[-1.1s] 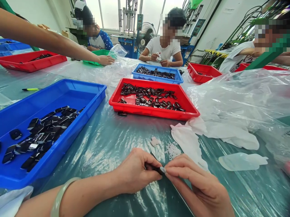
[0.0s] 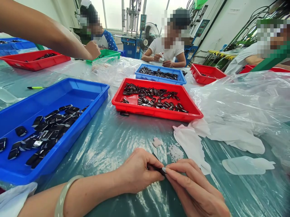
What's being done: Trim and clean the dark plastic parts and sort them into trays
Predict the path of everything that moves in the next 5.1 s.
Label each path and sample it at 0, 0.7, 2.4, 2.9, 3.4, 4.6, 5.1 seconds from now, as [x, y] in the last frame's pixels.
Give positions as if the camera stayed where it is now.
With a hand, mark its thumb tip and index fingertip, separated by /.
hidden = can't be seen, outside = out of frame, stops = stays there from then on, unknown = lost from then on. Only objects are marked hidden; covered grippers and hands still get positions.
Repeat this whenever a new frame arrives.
small black plastic part: [159, 170] [162, 166] [75, 127] hidden hidden hidden hidden
small black plastic part: [124, 114] [124, 114] [124, 114] [124, 114] hidden [162, 159] [166, 166]
left hand: [164, 176]/[169, 178] [168, 171]/[164, 178] [83, 132]/[89, 133] [55, 110]/[57, 103] [131, 123]/[128, 119] [162, 142]/[162, 157] [166, 148]/[166, 164]
right hand: [173, 177]/[164, 173] [171, 177]/[167, 159] unknown

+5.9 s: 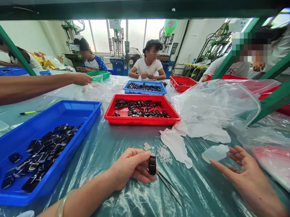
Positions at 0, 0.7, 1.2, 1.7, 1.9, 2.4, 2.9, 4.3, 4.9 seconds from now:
small black plastic part: [153, 165] [152, 164] [152, 164] [151, 164] [152, 165] [151, 167] [156, 176] [157, 179] [156, 177]
metal tweezers: [169, 184] [169, 184] [169, 184] [169, 184] [169, 184] [168, 180] [199, 148] [194, 183] [205, 160]
translucent squeeze bottle: [215, 153] [215, 153] [204, 157] [206, 150] stops
left hand: [152, 152]/[155, 162] [153, 153]/[154, 164] [153, 153]/[154, 164] [153, 154]/[154, 165] [152, 154]/[155, 165] [155, 163]/[157, 166] [159, 178]/[162, 178] [159, 182]/[163, 188] [160, 180]/[166, 179]
right hand: [212, 152]/[231, 144] [186, 182]/[179, 181] [204, 161]/[195, 150] [216, 163]/[222, 154] [182, 186]/[182, 183] [172, 181]/[170, 189] [178, 157]/[176, 149] [178, 183]/[173, 175] [179, 163]/[181, 160]

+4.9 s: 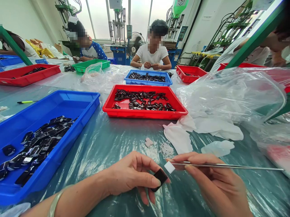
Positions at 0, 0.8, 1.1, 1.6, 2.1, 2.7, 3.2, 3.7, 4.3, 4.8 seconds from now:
small black plastic part: [159, 179] [161, 180] [161, 182] [163, 183] [163, 184] [163, 185] [165, 189] [167, 190] stops
metal tweezers: [224, 166] [197, 154] [191, 156] [186, 158] [185, 158] [189, 156] [172, 175] [179, 179] stops
left hand: [163, 183]/[170, 181] [161, 194]/[167, 181] [161, 199]/[168, 183] [162, 198]/[171, 183] [161, 199]/[171, 183] [163, 202]/[170, 190] [167, 205]/[175, 189] [169, 206]/[174, 193] [168, 205]/[177, 192] [168, 205]/[175, 195]
right hand: [188, 165]/[190, 162] [184, 159]/[181, 152] [178, 160]/[178, 155] [174, 164]/[176, 161] [172, 165]/[175, 162] [177, 158]/[179, 155] [175, 182]/[177, 185] [174, 186]/[161, 174] [179, 189]/[174, 189] [179, 189]/[173, 191]

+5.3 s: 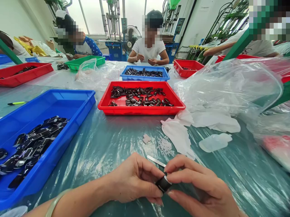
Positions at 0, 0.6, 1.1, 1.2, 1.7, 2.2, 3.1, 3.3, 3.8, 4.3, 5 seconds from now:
small black plastic part: [164, 183] [162, 177] [158, 164] [158, 166] [158, 170] [160, 172] [160, 174] [161, 175] [161, 177] [162, 178] [163, 180]
translucent squeeze bottle: [215, 142] [215, 142] [215, 142] [214, 140] [178, 150] [179, 151] [180, 155] [181, 156] [182, 158] [181, 159] [179, 158]
left hand: [166, 198]/[175, 185] [165, 190]/[173, 183] [163, 177]/[165, 170] [164, 180]/[165, 171] [164, 183]/[168, 180] [162, 183]/[169, 181] [162, 188]/[169, 186] [162, 188]/[169, 185] [161, 192]/[171, 188] [162, 192]/[170, 188] [163, 194]/[171, 192]
right hand: [172, 186]/[167, 183] [176, 184]/[170, 173] [208, 140]/[211, 131] [205, 141]/[203, 138] [189, 145]/[172, 138] [193, 146]/[173, 143] [194, 147]/[175, 145] [197, 147]/[175, 145] [193, 149]/[175, 149] [193, 159]/[176, 152] [191, 152]/[173, 151]

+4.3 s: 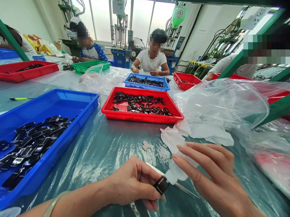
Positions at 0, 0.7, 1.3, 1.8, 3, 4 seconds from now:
small black plastic part: [161, 185] [163, 187] [158, 182] [157, 178] [152, 178] [150, 177]
translucent squeeze bottle: [180, 167] [179, 167] [198, 149] hidden [211, 149] [211, 149]
left hand: [161, 199]/[168, 196] [162, 201]/[170, 200] [160, 194]/[166, 184] [165, 194]/[164, 182] [154, 188]/[158, 184] [152, 185]/[162, 186]
right hand: [192, 168]/[176, 160] [189, 161]/[173, 159] [192, 151]/[191, 141] unknown

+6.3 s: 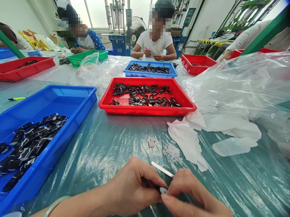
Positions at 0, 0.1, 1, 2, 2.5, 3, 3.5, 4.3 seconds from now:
white wiping cloth: [187, 142] [187, 142] [187, 142] [185, 132] [187, 134] [185, 135] [181, 173] [200, 156]
left hand: [163, 197]/[171, 197] [164, 197]/[171, 198] [164, 194]/[168, 192] [159, 193]/[165, 193] [162, 195]/[164, 191] [163, 198]/[167, 197] [164, 199]/[171, 200] [166, 202]/[171, 203]

